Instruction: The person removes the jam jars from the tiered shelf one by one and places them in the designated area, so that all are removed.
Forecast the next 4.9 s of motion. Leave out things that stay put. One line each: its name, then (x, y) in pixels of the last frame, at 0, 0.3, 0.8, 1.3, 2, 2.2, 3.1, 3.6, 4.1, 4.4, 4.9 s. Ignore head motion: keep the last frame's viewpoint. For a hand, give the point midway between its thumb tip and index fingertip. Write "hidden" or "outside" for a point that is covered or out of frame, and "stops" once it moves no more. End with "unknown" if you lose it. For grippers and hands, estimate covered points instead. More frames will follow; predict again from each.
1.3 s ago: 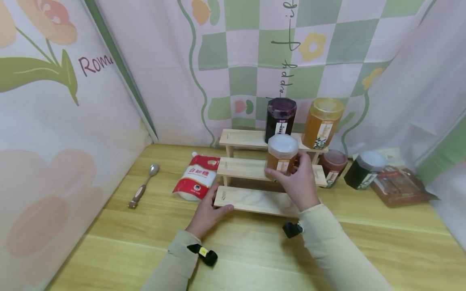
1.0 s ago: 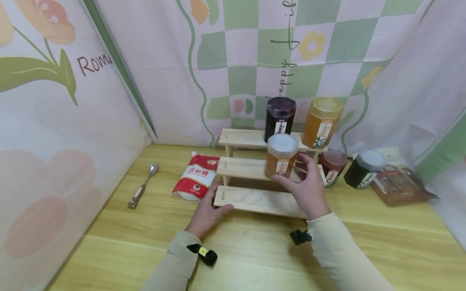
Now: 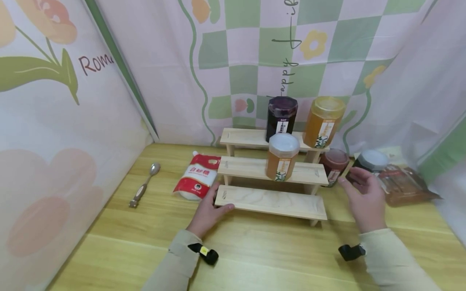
dark jam jar with white lid: (369, 165) (369, 165) (369, 165) (367, 169) (367, 172) (368, 176) (371, 180) (370, 178) (364, 174) (352, 171) (339, 166)
right hand: (357, 171) (373, 173) (383, 168) (376, 165) (374, 170) (377, 173) (377, 171) (375, 170) (369, 167) (359, 163) (348, 159)

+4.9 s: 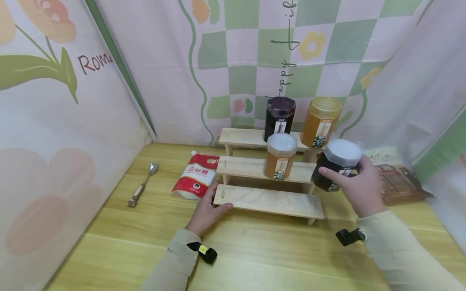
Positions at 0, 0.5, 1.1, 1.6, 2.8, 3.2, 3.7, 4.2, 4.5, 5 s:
dark jam jar with white lid: (336, 165) (327, 163) (322, 161) stops
right hand: (344, 159) (334, 157) (330, 153) (330, 152) (355, 157) (343, 162) (338, 169) stops

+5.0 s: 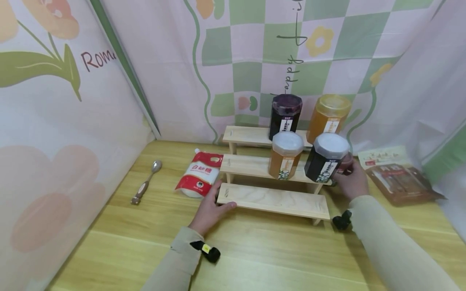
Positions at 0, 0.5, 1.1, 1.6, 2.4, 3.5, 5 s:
red jam jar: (343, 165) (344, 166) (346, 169) (350, 174) (361, 186) (340, 200) hidden
right hand: (344, 166) (345, 167) (351, 166) (358, 169) (372, 181) (350, 195) unknown

